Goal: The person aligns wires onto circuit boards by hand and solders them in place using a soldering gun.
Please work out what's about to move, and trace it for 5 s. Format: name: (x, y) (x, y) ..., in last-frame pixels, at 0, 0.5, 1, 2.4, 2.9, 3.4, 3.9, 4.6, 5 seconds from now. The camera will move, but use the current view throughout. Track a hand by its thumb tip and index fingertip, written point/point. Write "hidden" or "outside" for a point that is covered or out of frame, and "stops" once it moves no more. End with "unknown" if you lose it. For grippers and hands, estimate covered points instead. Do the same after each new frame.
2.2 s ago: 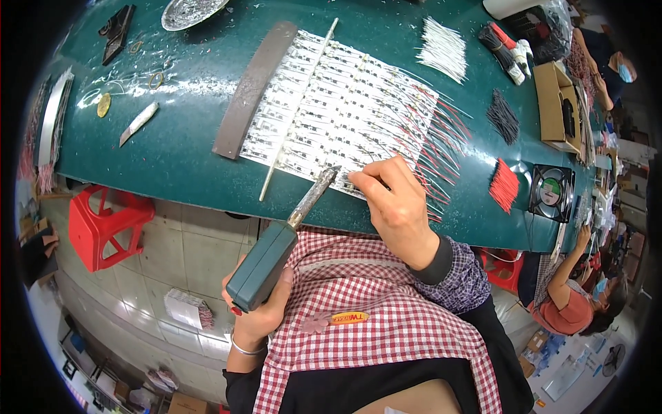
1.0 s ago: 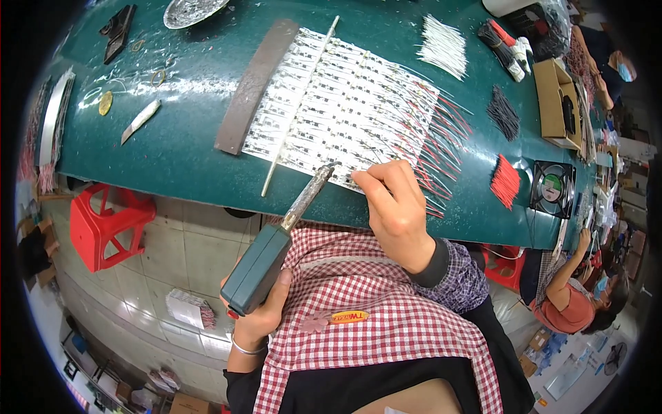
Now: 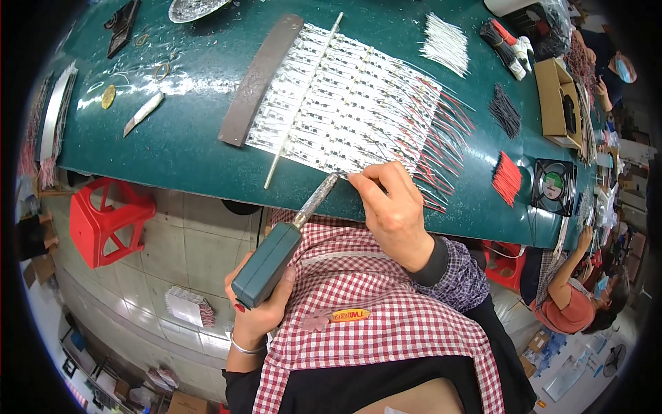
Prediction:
dark green soldering gun: (275, 254) (258, 253) (237, 229) (89, 229) (68, 305) (225, 94) (290, 118) (306, 114) (277, 125)
small bunch of black wires: (346, 177) (351, 172) (501, 123) hidden hidden hidden hidden hidden hidden
small bunch of red wires: hidden hidden hidden (507, 156) (477, 119) (421, 69) (383, 76) stops
left hand: (289, 274)/(282, 263) (279, 272)/(267, 248) (261, 247)/(245, 223) (167, 213)/(152, 187) unknown
right hand: (365, 190)/(356, 176) (370, 191)/(360, 175) (507, 131)/(508, 126) (514, 166)/(517, 161) (495, 155)/(495, 148) (442, 85)/(433, 68) (401, 96)/(392, 75) stops

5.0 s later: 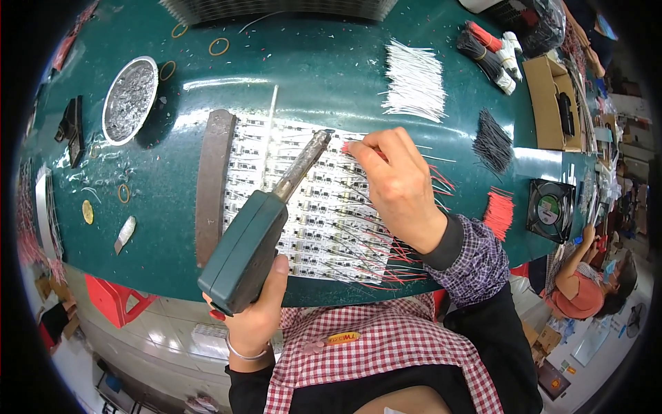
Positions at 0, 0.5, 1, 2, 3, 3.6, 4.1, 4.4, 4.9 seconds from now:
dark green soldering gun: (253, 236) (262, 244) (273, 244) (264, 260) (253, 270) (265, 273) (266, 273) (256, 279) (259, 283)
small bunch of red wires: (346, 148) (345, 163) (345, 163) (343, 179) (345, 180) (340, 192) (340, 191) (341, 190) (338, 204)
left hand: (272, 261)/(259, 243) (286, 267)/(271, 252) (293, 267)/(284, 261) (287, 282)/(273, 272) (273, 290)/(257, 270) (285, 293)/(272, 284) (287, 294)/(276, 286) (274, 298)/(260, 279) (281, 300)/(268, 291)
right hand: (368, 165)/(358, 147) (365, 180)/(356, 160) (365, 180)/(356, 160) (368, 197)/(354, 175) (366, 198)/(356, 177) (361, 210)/(350, 192) (360, 208)/(350, 190) (360, 210)/(350, 190) (366, 216)/(347, 202)

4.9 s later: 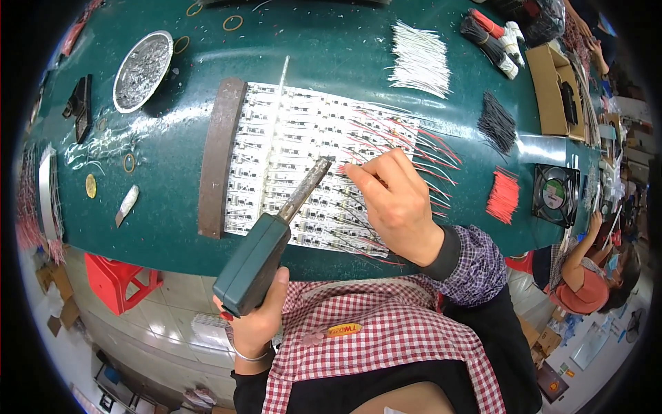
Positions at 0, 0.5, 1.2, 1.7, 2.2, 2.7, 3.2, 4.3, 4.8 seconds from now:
dark green soldering gun: (260, 252) (267, 250) (255, 252) (270, 235) (271, 235) (251, 254) (261, 263) stops
small bunch of red wires: (342, 170) (343, 168) (347, 163) (343, 155) (345, 155) (346, 161) (338, 181) (342, 177) (339, 189)
left hand: (282, 270)/(268, 261) (286, 271)/(275, 261) (277, 274)/(260, 252) (285, 260)/(274, 241) (292, 258)/(280, 248) (274, 275)/(258, 253) (285, 280)/(272, 272) (279, 282)/(266, 265) (284, 287)/(273, 278)
right hand: (370, 184)/(352, 166) (365, 186)/(354, 168) (366, 183)/(358, 165) (365, 174)/(354, 154) (372, 172)/(351, 151) (366, 175)/(356, 158) (361, 190)/(346, 180) (361, 193)/(350, 180) (363, 203)/(348, 191)

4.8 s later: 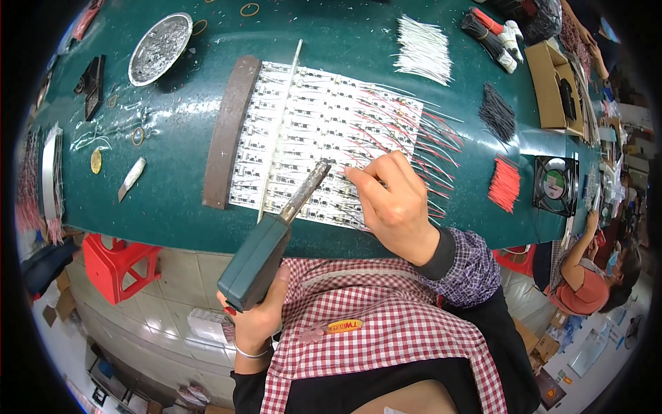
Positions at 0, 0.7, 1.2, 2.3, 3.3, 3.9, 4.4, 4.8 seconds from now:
dark green soldering gun: (262, 249) (266, 249) (260, 253) (266, 257) (269, 254) (126, 96) (145, 192) (182, 226)
left hand: (284, 270)/(273, 261) (288, 274)/(279, 265) (284, 272)/(273, 263) (287, 278)/(278, 272) (290, 277)/(280, 268) (156, 101)/(148, 109) (181, 201)/(165, 186) (220, 236)/(203, 222)
right hand: (368, 187)/(353, 173) (367, 185)/(354, 173) (366, 184)/(356, 171) (360, 192)/(353, 184) (361, 195)/(352, 184) (389, 194)/(382, 186) (495, 173)/(499, 168) (496, 171)/(498, 170)

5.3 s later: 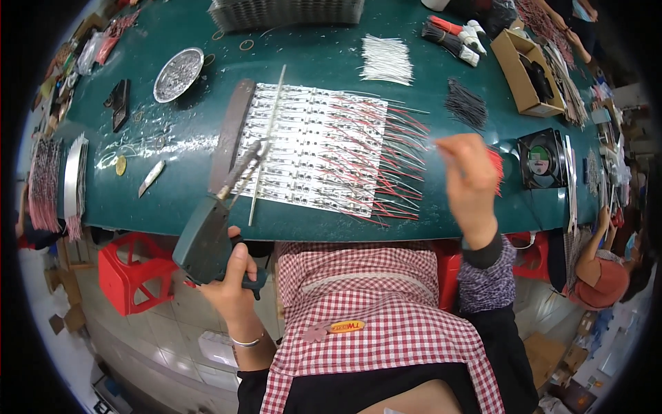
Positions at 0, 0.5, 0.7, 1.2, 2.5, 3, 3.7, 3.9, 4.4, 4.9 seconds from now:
dark green soldering gun: (207, 233) (237, 252) (250, 254) (261, 251) (255, 265) (261, 263) (249, 272) (252, 275) (260, 276) (248, 280)
small bunch of red wires: (437, 144) (322, 185) (321, 186) (320, 186) (324, 196) (321, 195) (325, 200) (320, 207) (321, 207) hidden
left hand: (237, 248)/(217, 228) (265, 270)/(253, 252) (273, 273)/(262, 259) (283, 273)/(275, 267) (278, 285)/(271, 280) (280, 285)/(272, 278) (273, 289)/(264, 280) (275, 294)/(268, 286) (280, 295)/(273, 289) (270, 297)/(261, 283)
right hand: (449, 153)/(442, 144) (346, 195)/(329, 184) (344, 196)/(328, 184) (343, 199)/(328, 185) (338, 207)/(326, 195) (340, 207)/(325, 195) (343, 215)/(329, 198) (337, 218)/(323, 207) (335, 216)/(324, 207) unknown

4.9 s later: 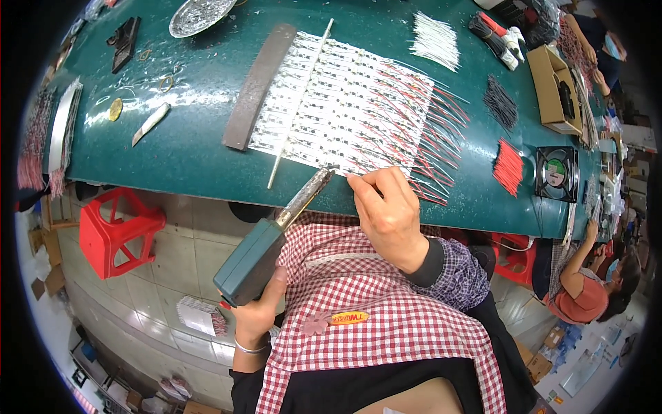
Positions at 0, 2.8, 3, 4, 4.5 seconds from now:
dark green soldering gun: (257, 252) (185, 97) stops
long thin white stick: (299, 101) (299, 101) (299, 101) (273, 191) (285, 232)

